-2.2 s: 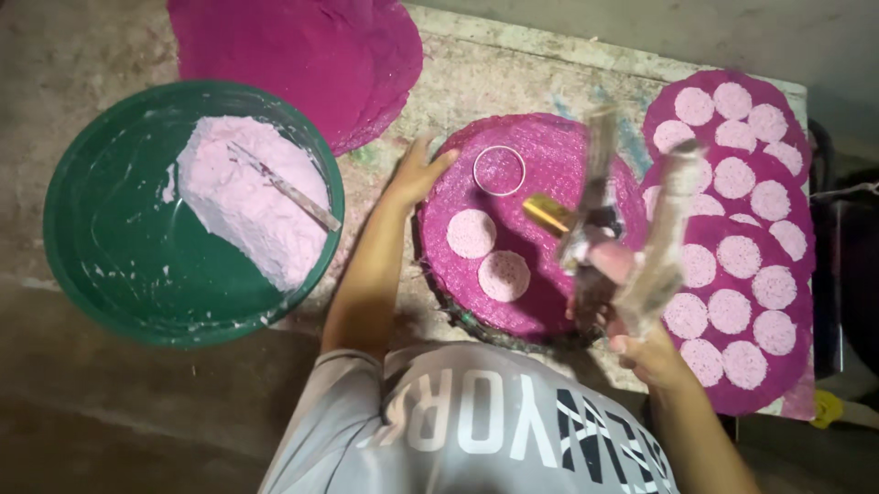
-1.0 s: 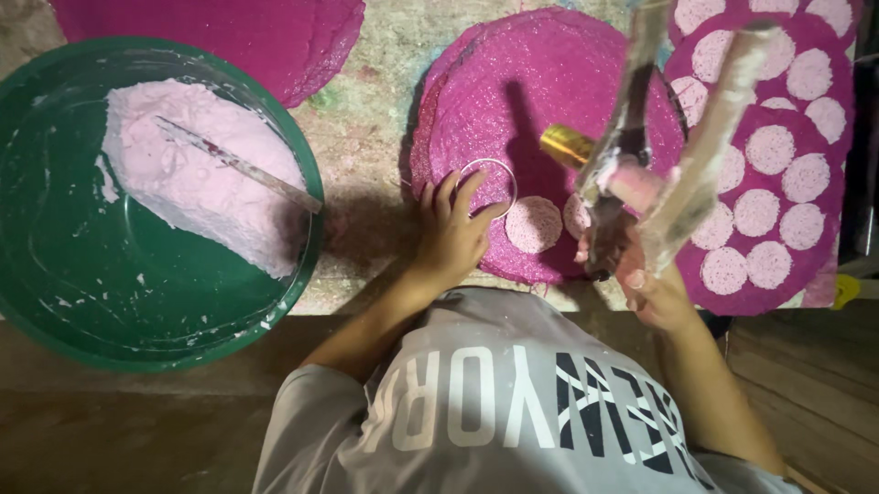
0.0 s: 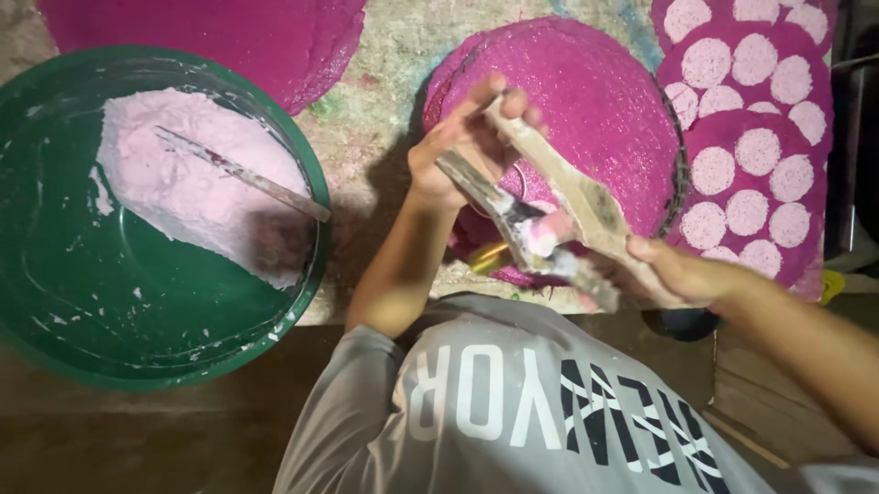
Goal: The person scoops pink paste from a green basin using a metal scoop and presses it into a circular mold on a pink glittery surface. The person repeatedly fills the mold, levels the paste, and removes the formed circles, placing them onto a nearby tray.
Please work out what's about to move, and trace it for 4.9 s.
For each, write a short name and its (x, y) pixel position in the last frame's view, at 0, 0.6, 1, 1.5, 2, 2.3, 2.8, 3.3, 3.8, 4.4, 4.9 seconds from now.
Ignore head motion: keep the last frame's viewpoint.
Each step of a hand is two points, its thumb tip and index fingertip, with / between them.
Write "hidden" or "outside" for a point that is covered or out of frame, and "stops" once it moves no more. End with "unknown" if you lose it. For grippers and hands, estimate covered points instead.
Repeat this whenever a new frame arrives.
wooden hand press with brass cylinder: (556, 224) (515, 182) (530, 162) (518, 174) (512, 154) (552, 170) (664, 181) (673, 186) (672, 188) (662, 165) (526, 107)
white ring mold: (500, 188) (500, 188) (500, 188) (500, 188) (500, 188) (500, 188) (497, 196) (496, 196) (492, 196) (495, 124) (488, 132)
left hand: (448, 134)/(499, 87) (374, 99)/(399, 101) (399, 70)/(427, 80) (406, 82)/(425, 90) (406, 58)/(420, 64) (450, 120)/(462, 99) (471, 215)/(476, 159) (484, 221)/(482, 167) (496, 233)/(460, 142) (480, 134)/(476, 73) (371, 9)/(414, 37)
right hand: (626, 239)/(579, 257) (561, 202)/(570, 242) (572, 190)/(575, 194) (564, 189)/(574, 237) (556, 178)/(558, 195) (602, 219)/(562, 199) (702, 255)/(648, 203) (704, 263)/(645, 211) (706, 261)/(643, 210) (693, 235)/(651, 190) (576, 117)/(590, 166)

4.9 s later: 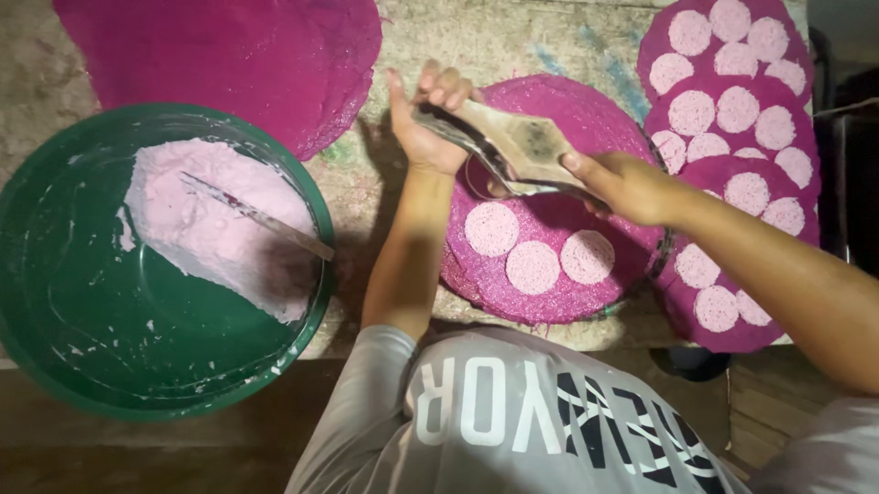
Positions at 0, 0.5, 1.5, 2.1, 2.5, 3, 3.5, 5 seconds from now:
wooden hand press with brass cylinder: (525, 151) (519, 152) (508, 135) (525, 111) (615, 121) (665, 171) (719, 202) (152, 361)
white ring mold: (490, 174) (490, 174) (490, 174) (490, 174) (496, 175) (502, 179) (527, 182) (383, 188)
left hand: (386, 71)/(423, 94) (398, 88)/(422, 111) (391, 58)/(417, 76) (450, 101)/(467, 106) (497, 190)/(451, 121) (510, 200)/(468, 132) (522, 194)/(481, 120) (172, 435)/(213, 387)
right hand: (571, 159)/(587, 203) (554, 164)/(572, 188) (543, 141)/(552, 165) (568, 130)/(576, 158) (645, 166)/(601, 177) (684, 226)/(636, 215) (737, 255)/(680, 242) (253, 194)/(225, 181)

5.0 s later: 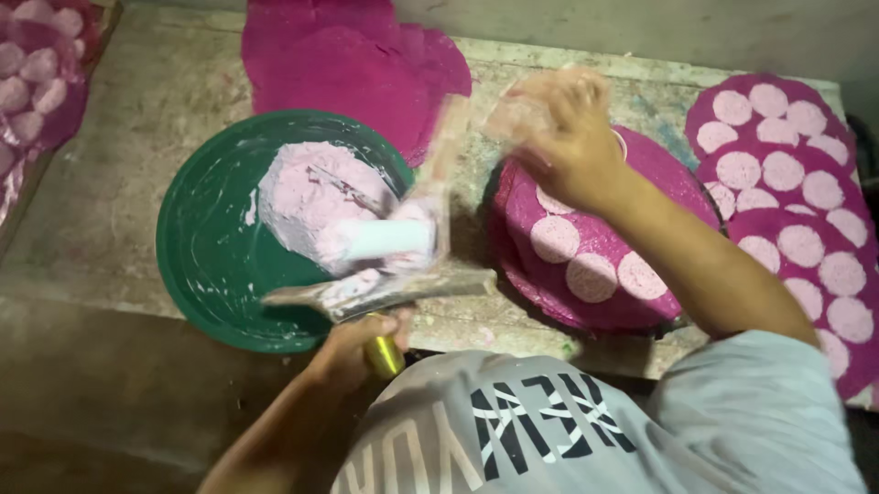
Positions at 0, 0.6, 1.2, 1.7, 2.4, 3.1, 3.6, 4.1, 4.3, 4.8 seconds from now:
wooden hand press with brass cylinder: (385, 268) (278, 260) (182, 274) (161, 292) (139, 274) (160, 254) (179, 228) (216, 242) (231, 266) (221, 266)
white ring mold: (608, 145) (611, 142) (575, 147) stops
long narrow metal spatula: (350, 192) (350, 192) hidden hidden (297, 247) (215, 231) (253, 223) (277, 226) (288, 228) (279, 236)
left hand: (389, 324)/(409, 306) (311, 293)/(320, 279) (222, 283)/(215, 284) (200, 288)/(159, 275) (180, 267)/(127, 250) (190, 258)/(189, 250) (206, 234)/(154, 207) (247, 253)/(188, 202) (260, 272)/(230, 229) (253, 275)/(219, 225)
right hand: (507, 148)/(503, 133) (558, 160)/(571, 160) (338, 187)/(330, 172) (260, 215)/(259, 217) (312, 237)/(301, 244) (285, 228)/(273, 213) (278, 236)/(272, 218) (263, 251)/(242, 244) (265, 266)/(250, 253) (250, 283)/(242, 263)

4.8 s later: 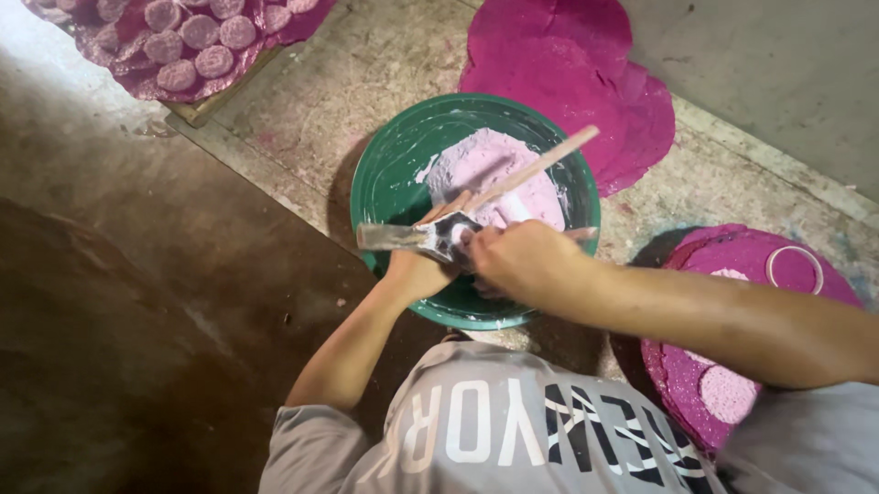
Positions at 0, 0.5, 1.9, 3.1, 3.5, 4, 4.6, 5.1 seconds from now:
wooden hand press with brass cylinder: (453, 231) (422, 186) (851, 426) outside outside (801, 390) (766, 324) (768, 314)
white ring mold: (795, 272) (795, 272) (795, 272) (795, 272) (697, 327) (731, 330) stops
round tray stacked with glittery pink sheets: (760, 343) (760, 343) (760, 343) (789, 342) stops
long narrow metal spatula: (536, 237) (472, 227) (611, 245) stops
left hand: (472, 252)/(473, 196) (435, 201)/(414, 154) (817, 438)/(847, 399) (679, 342)/(676, 266) (694, 356)/(708, 285) (769, 247)/(833, 262) (698, 227)/(710, 234) (713, 211)/(722, 223)
right hand: (492, 267)/(494, 245) (495, 254)/(484, 243) outside/(822, 438) outside/(849, 450) outside/(833, 452) (855, 439)/(764, 434) (818, 355)/(782, 415) (810, 346)/(778, 366)

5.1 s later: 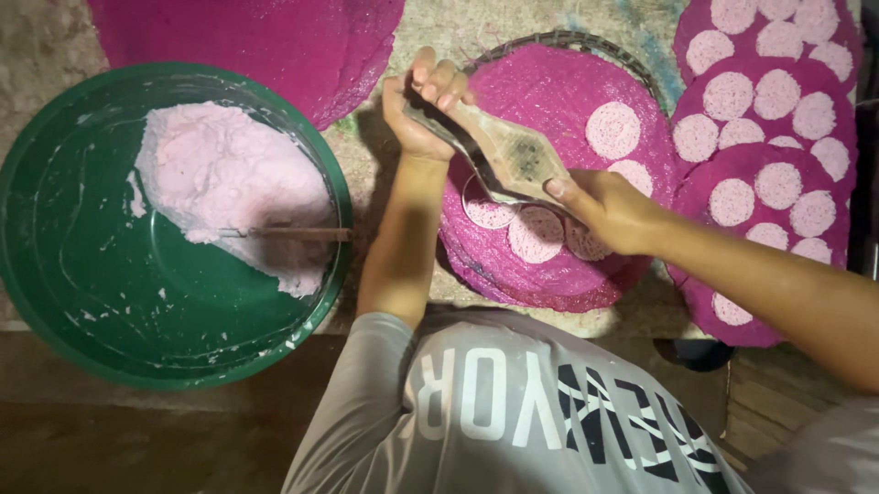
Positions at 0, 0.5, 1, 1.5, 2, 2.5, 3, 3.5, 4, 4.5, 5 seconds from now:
wooden hand press with brass cylinder: (514, 162) (527, 157) (510, 159) (684, 172) (783, 228) (621, 188) (586, 159) (586, 143) (603, 137) (689, 96) (524, 237)
white ring mold: (490, 200) (490, 200) (490, 200) (496, 199) (561, 163) (566, 170) (573, 177) (573, 177) (573, 177) (579, 165) (548, 189)
left hand: (401, 73)/(418, 83) (419, 82)/(433, 90) (400, 68)/(439, 64) (494, 233)/(494, 144) (550, 201)/(568, 108) (573, 67)/(601, 80) (504, 74)/(513, 94) (517, 49)/(519, 74) (525, 55)/(534, 73) (591, 140)/(574, 94) (530, 423)/(494, 430)
right hand: (556, 180)/(555, 199) (565, 177)/(580, 214) (560, 183)/(544, 182) (728, 237)/(652, 221) (813, 300)/(733, 250) (666, 209)/(636, 252) (626, 171)/(632, 221) (623, 162)/(625, 187) (649, 151)/(654, 169) (722, 126)/(672, 152) (564, 254)/(538, 343)

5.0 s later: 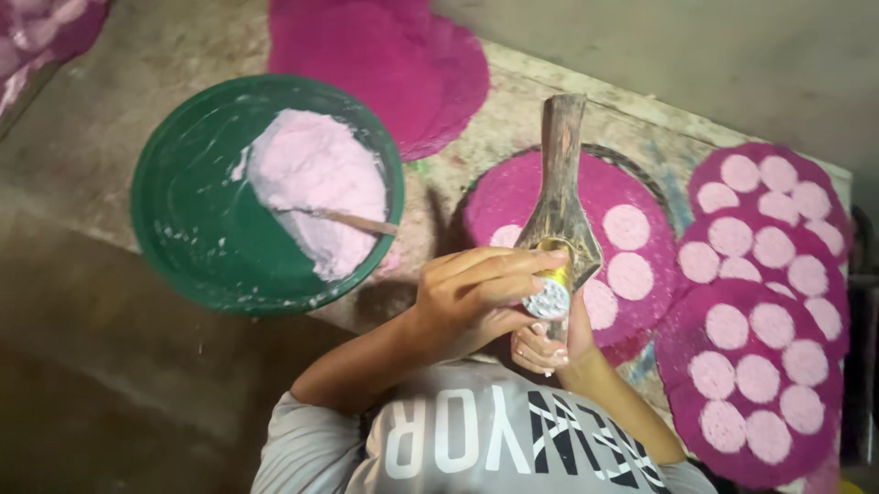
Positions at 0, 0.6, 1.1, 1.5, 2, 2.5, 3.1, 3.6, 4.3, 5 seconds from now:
wooden hand press with brass cylinder: (558, 247) (373, 262) (91, 257) outside (128, 402) (159, 313) (196, 295) (205, 292) (97, 268) (55, 283)
white ring mold: (575, 251) (548, 266) (548, 266) (548, 266) (548, 266) (548, 266) (548, 266) (548, 266) (548, 266) hidden
left hand: (547, 319)/(533, 280) (276, 365)/(257, 363) outside (8, 451)/(3, 375) (122, 353)/(134, 373) (187, 356)/(205, 324) (184, 344)/(194, 328) (197, 338)/(204, 322) (139, 296)/(123, 281) (102, 288)/(66, 267)
right hand: (584, 273)/(548, 333) (392, 296)/(378, 356) (136, 290)/(145, 322) (19, 466)/(23, 385) (157, 429)/(191, 399) (218, 280)/(184, 247) (191, 317)/(173, 348) (378, 237)/(373, 216) (264, 226)/(254, 215) (198, 218)/(199, 215)

